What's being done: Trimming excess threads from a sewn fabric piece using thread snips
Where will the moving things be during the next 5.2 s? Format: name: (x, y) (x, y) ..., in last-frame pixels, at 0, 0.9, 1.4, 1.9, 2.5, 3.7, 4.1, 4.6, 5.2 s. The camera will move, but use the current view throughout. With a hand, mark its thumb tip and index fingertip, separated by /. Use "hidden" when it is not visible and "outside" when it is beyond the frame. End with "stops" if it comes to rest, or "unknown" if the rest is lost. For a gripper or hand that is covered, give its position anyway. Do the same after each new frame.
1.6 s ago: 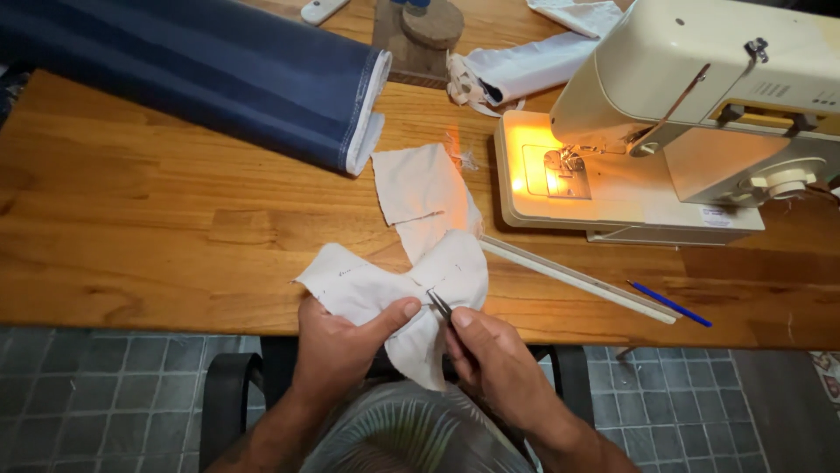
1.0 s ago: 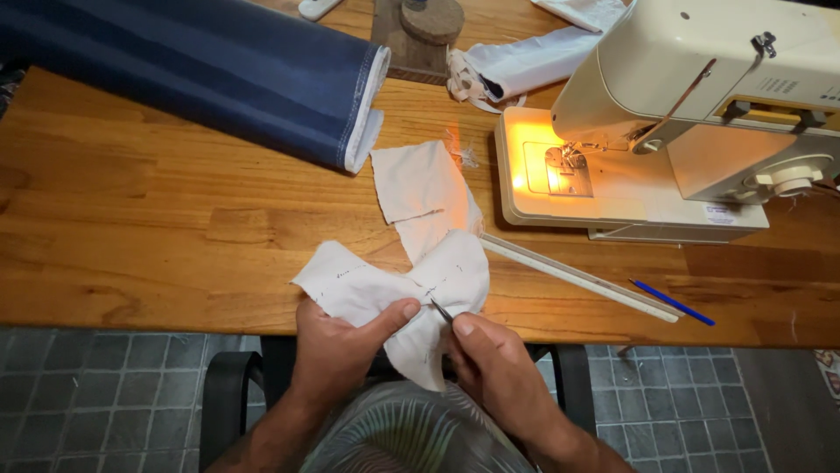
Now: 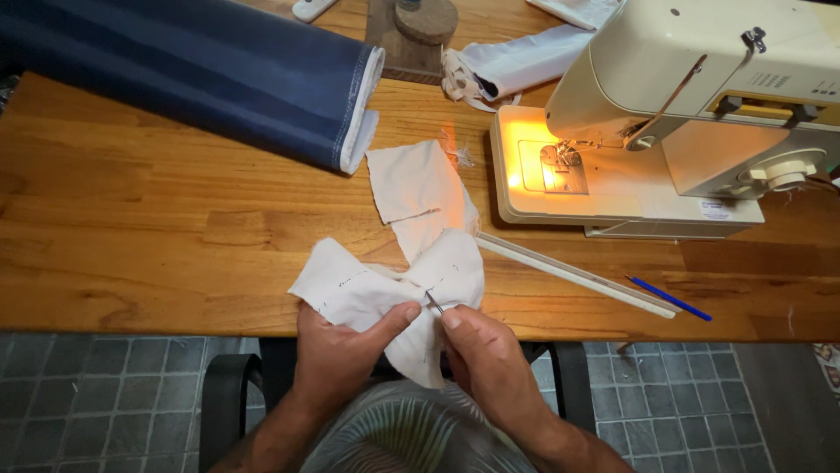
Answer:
white sewn fabric piece with pen markings: (398, 296) (409, 293) (433, 287) (417, 288) (396, 290) (392, 291) (390, 294) (397, 294) (404, 279)
blue-handled thread snips: (438, 309) (550, 254) (551, 251) (517, 236) (428, 326) (433, 315) (430, 313) (486, 286) (557, 253)
left hand: (414, 304)/(394, 289) (388, 290)/(377, 279) (402, 331)/(417, 282) (415, 308)/(404, 282) (414, 313)/(386, 298) (413, 310)/(390, 290) (412, 308)/(383, 297) (411, 308)/(390, 290) (394, 290)/(368, 258)
right hand: (447, 314)/(463, 355) (517, 243)/(525, 271) (523, 250)/(526, 256) (520, 248)/(506, 239) (439, 339)/(442, 369) (444, 321)/(448, 367) (438, 322)/(447, 358) (461, 318)/(469, 353) (521, 241)/(523, 262)

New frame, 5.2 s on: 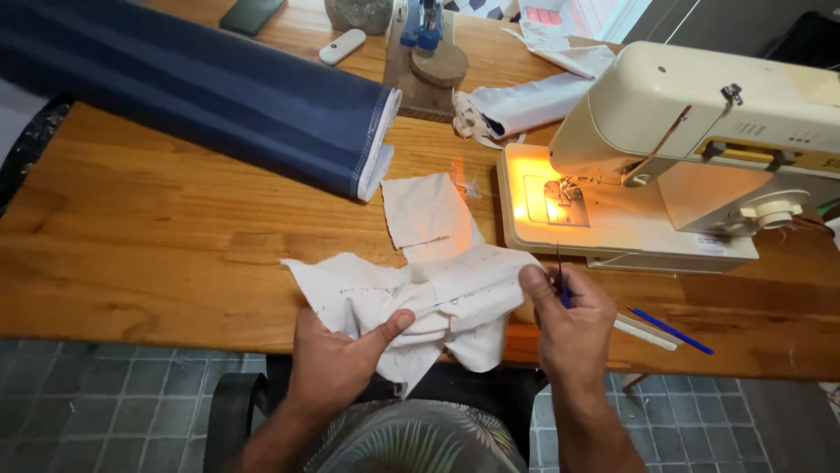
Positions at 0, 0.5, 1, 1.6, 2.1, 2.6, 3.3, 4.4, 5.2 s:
white sewn fabric piece with pen markings: (417, 302) (431, 304) (410, 290) (398, 301) (380, 313) (373, 328) (384, 316) (412, 301) (393, 310)
blue-handled thread snips: (562, 282) (535, 273) (506, 269) (452, 325) (441, 330) (436, 323) (503, 316) (528, 273) (441, 330)
left hand: (408, 312)/(384, 282) (402, 297)/(421, 271) (404, 287)/(382, 248) (420, 301)/(400, 284) (422, 310)/(403, 292) (424, 320)/(404, 300) (417, 311)/(389, 284) (393, 289)/(395, 283) (424, 312)/(404, 299)
right hand: (528, 269)/(530, 290) (508, 262)/(508, 276) (482, 263)/(484, 262) (461, 335)/(458, 366) (449, 326)/(443, 367) (441, 333)/(445, 375) (479, 306)/(478, 294) (503, 261)/(523, 297) (446, 321)/(447, 377)

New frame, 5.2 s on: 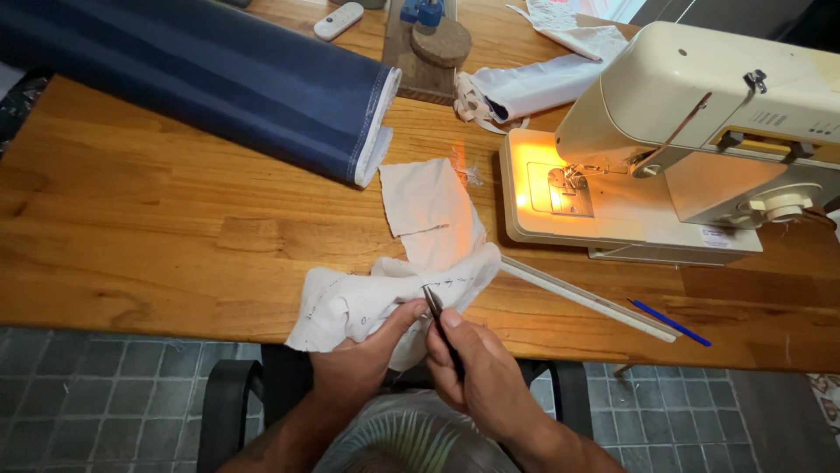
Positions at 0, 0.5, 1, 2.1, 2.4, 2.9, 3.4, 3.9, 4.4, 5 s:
white sewn fabric piece with pen markings: (390, 298) (384, 304) (405, 303) (435, 300) (407, 286) (389, 299) (384, 300) (386, 299) (395, 295) (409, 295)
blue-handled thread snips: (440, 319) (434, 312) hidden (562, 271) (538, 284) (432, 332) (435, 332) (433, 327) (500, 283) (535, 272)
left hand: (422, 300)/(401, 287) (419, 302)/(391, 280) (398, 290)/(377, 280) (432, 318)/(419, 297) (422, 301)/(410, 289) (415, 306)/(411, 292) (420, 301)/(422, 298) (420, 298)/(417, 305) (405, 290)/(403, 291) (400, 276)/(408, 285)
right hand: (445, 310)/(445, 367) (442, 314)/(446, 365) (481, 277)/(476, 302) (541, 252)/(537, 262) (525, 284)/(517, 301) (439, 330)/(434, 391) (442, 325)/(436, 379) (439, 326)/(439, 377) (472, 281)/(464, 289) (510, 258)/(504, 264)

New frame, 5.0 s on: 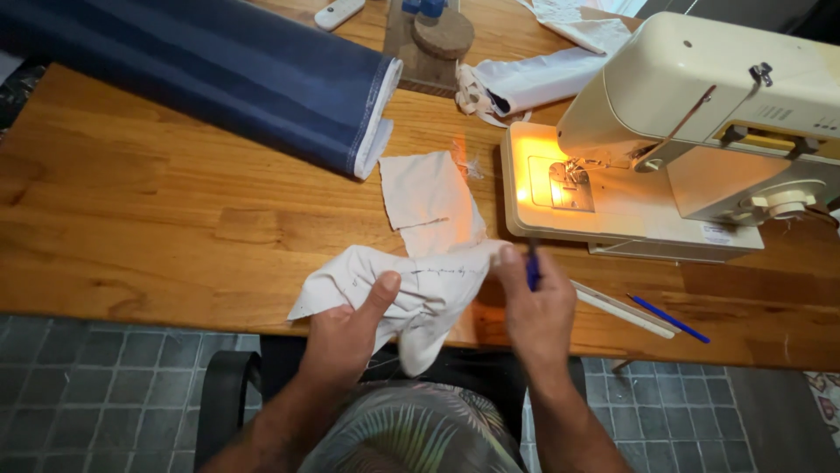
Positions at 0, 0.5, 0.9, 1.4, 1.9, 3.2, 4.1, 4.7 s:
white sewn fabric piece with pen markings: (407, 289) (387, 293) (374, 299) (366, 302) (365, 303) (397, 307) (390, 308) (381, 293)
blue-handled thread snips: (533, 267) (437, 318) (437, 317) (437, 315) (436, 316) (492, 285) (496, 326) (471, 284)
left hand: (397, 269)/(405, 279) (423, 299)/(404, 271) (420, 302)/(396, 273) (416, 308)/(385, 273) (416, 304)/(383, 272) (417, 302)/(404, 271) (407, 289)/(400, 277) (374, 270)/(378, 248)
right hand: (509, 252)/(502, 258) (445, 324)/(454, 371) (446, 327)/(462, 371) (446, 324)/(464, 370) (446, 327)/(462, 372) (457, 291)/(469, 308) (450, 324)/(457, 321) (454, 287)/(438, 289)

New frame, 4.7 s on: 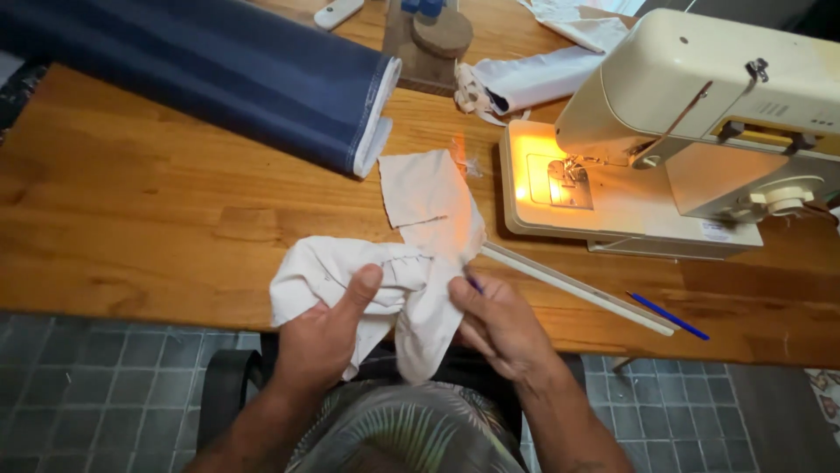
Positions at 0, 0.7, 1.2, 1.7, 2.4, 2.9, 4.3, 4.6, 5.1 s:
white sewn fabric piece with pen markings: (383, 289) (402, 278) (408, 267) (410, 272) (390, 273) (388, 278) (389, 279) (389, 279) (401, 274)
blue-handled thread snips: (472, 281) (547, 261) (523, 249) (513, 256) (438, 328) (438, 323) (438, 314) (473, 296) (489, 279)
left hand: (376, 266)/(380, 244) (381, 240)/(341, 224) (395, 257)/(375, 277) (412, 287)/(402, 259) (426, 317)/(403, 276) (426, 316)/(398, 265) (427, 316)/(398, 275) (418, 312)/(391, 273) (390, 284)/(373, 269)
right hand: (456, 284)/(439, 286) (513, 251)/(514, 263) (503, 243)/(495, 266) (492, 248)/(498, 260) (450, 336)/(456, 384) (449, 316)/(451, 370) (447, 313)/(452, 363) (479, 304)/(476, 359) (464, 281)/(454, 271)

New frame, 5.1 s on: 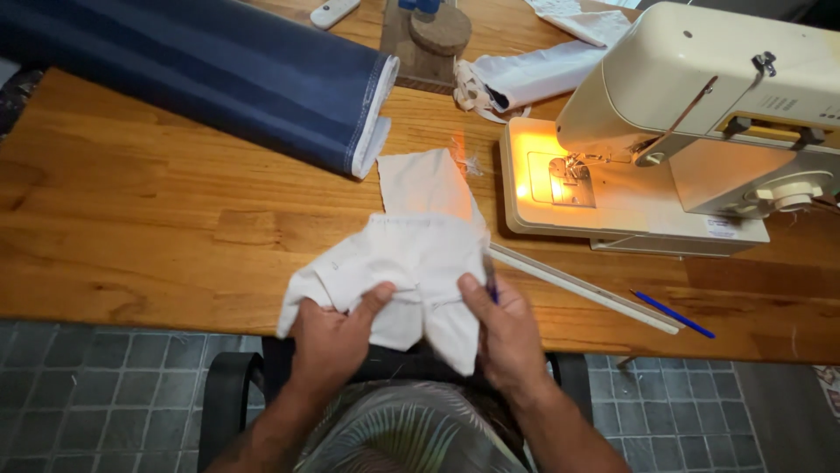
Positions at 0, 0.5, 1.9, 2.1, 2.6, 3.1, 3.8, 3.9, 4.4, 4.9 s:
blue-handled thread snips: (490, 280) (517, 282) (442, 329) (443, 327) (443, 329) (445, 324) (445, 329) (445, 326) (446, 324) (484, 299)
left hand: (389, 287)/(371, 271) (385, 262)/(386, 272) (429, 321)/(416, 285) (431, 319)/(420, 291) (430, 320)/(421, 293) (431, 321)/(421, 283) (428, 320)/(421, 287) (429, 321)/(419, 287) (430, 322)/(415, 285) (418, 320)/(407, 277)
right hand: (464, 283)/(454, 273) (487, 274)/(493, 284) (450, 322)/(447, 376) (451, 322)/(447, 375) (451, 319)/(451, 380) (454, 316)/(450, 374) (454, 317)/(452, 378) (453, 315)/(451, 374) (454, 315)/(451, 370) (464, 288)/(463, 318)

